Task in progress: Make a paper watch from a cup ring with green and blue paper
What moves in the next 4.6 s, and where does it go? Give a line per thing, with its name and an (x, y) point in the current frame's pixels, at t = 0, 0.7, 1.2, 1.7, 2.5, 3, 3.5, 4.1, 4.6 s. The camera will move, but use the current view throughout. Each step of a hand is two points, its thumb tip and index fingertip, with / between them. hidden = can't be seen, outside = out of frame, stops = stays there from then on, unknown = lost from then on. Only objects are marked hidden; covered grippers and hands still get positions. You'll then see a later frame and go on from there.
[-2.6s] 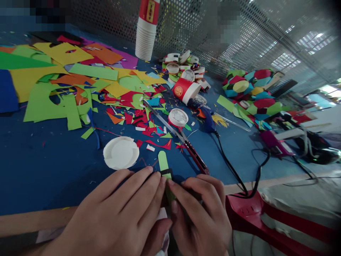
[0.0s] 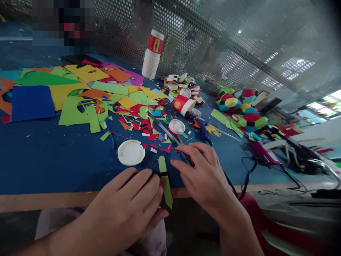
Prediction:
left hand: (168, 202)/(164, 186) (167, 206)/(165, 184) (167, 206)/(165, 183) (167, 205)/(164, 186) (165, 205)/(166, 181) (166, 205)/(161, 191) (164, 206)/(166, 183) (164, 205)/(160, 194) (163, 201)/(166, 182)
right hand: (184, 163)/(171, 163) (183, 160)/(181, 167) (221, 140)/(217, 136) (174, 169)/(169, 173) (244, 145)/(240, 159) (173, 175)/(170, 183) (202, 160)/(199, 169) (169, 174)/(169, 187) (217, 175)/(216, 185)

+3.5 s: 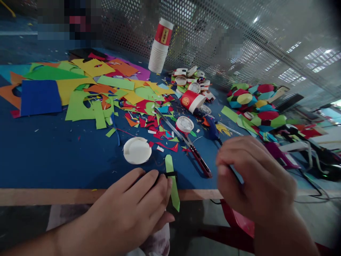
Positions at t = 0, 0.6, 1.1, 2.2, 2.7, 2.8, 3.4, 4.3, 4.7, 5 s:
green paper strap with black buckle: (172, 182) (170, 175) (172, 182) (153, 185) (150, 141) (143, 145) (138, 150) (137, 151) (140, 155) (135, 154)
left hand: (171, 209)/(173, 184) (172, 208)/(166, 195) (170, 204)/(173, 182) (130, 186)/(138, 198) (120, 174)/(114, 162) (118, 174)/(113, 161) (118, 175)/(131, 161) (114, 163)/(125, 157) (109, 160)/(124, 160) (116, 158)/(122, 160)
right hand: (215, 162)/(211, 173) (177, 175)/(176, 188) (232, 179)/(230, 191) (169, 178)/(169, 180) (166, 127)/(169, 127) (161, 129)/(162, 132) (151, 140)/(153, 145) (151, 135)/(160, 146) (143, 134)/(152, 135) (146, 139)/(152, 144)

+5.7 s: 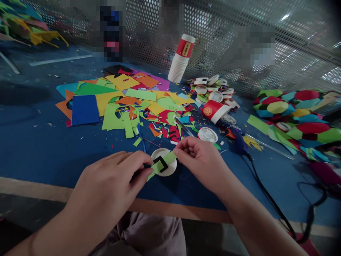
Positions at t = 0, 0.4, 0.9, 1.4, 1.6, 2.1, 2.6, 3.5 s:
green paper strap with black buckle: (161, 164) (163, 163) (167, 161) (167, 160) (166, 159) (166, 157) (161, 162) (165, 171)
left hand: (149, 161)/(149, 168) (151, 167)/(159, 164) (148, 170)/(170, 170) (144, 171)/(170, 170) (142, 173)/(168, 171) (149, 174)/(169, 172) (152, 176)/(163, 180) (161, 196)/(168, 169)
right hand: (173, 150)/(174, 154) (173, 149)/(172, 152) (173, 148)/(173, 154) (175, 147)/(176, 157) (175, 152)/(175, 159) (170, 147)/(170, 154) (167, 148)/(175, 158) (166, 148)/(176, 157)

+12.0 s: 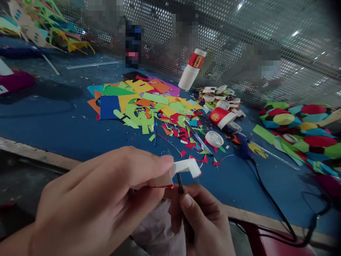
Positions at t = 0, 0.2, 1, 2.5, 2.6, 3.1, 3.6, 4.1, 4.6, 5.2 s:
white paper cup ring: hidden (161, 156) (167, 175) (166, 181) (166, 180) (158, 158) (154, 168) (153, 182) (153, 186) (153, 186)
black thread snips: (183, 199) (181, 197) (203, 194) (208, 192) (207, 194) (214, 172) (193, 192) (199, 192) (197, 197) (191, 195)
right hand: (181, 191)/(178, 196) (172, 197)/(183, 185) (197, 186)/(196, 179) (197, 188)/(199, 180) (195, 188)/(199, 179) (202, 173)/(203, 167) (186, 184)/(191, 174) (194, 189)/(189, 174) (193, 198)/(186, 182) (190, 195)/(181, 186)

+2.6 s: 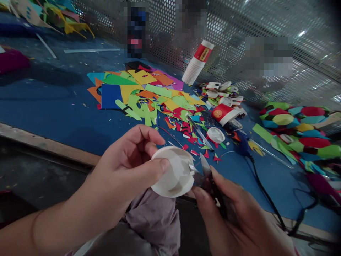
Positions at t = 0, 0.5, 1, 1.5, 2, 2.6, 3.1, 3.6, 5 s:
white paper cup ring: (172, 171) (163, 150) (159, 159) (158, 173) (158, 177) (159, 176) (159, 178) (159, 158) (157, 154)
black thread snips: (212, 186) (218, 166) (197, 184) (204, 184) (202, 189) (196, 186) (192, 186) (256, 184) (245, 172)
left hand: (178, 162)/(161, 147) (169, 146)/(181, 139) (162, 149)/(171, 145) (162, 163)/(158, 145) (160, 168)/(162, 150) (163, 166)/(163, 149) (164, 170)/(162, 148) (157, 144)/(165, 145) (128, 114)/(131, 107)
right hand: (198, 180)/(204, 172) (205, 167)/(207, 161) (189, 177)/(196, 166) (198, 181)/(193, 167) (196, 189)/(190, 174) (193, 187)/(186, 177) (190, 186)/(183, 177) (241, 178)/(247, 168) (201, 98)/(198, 92)

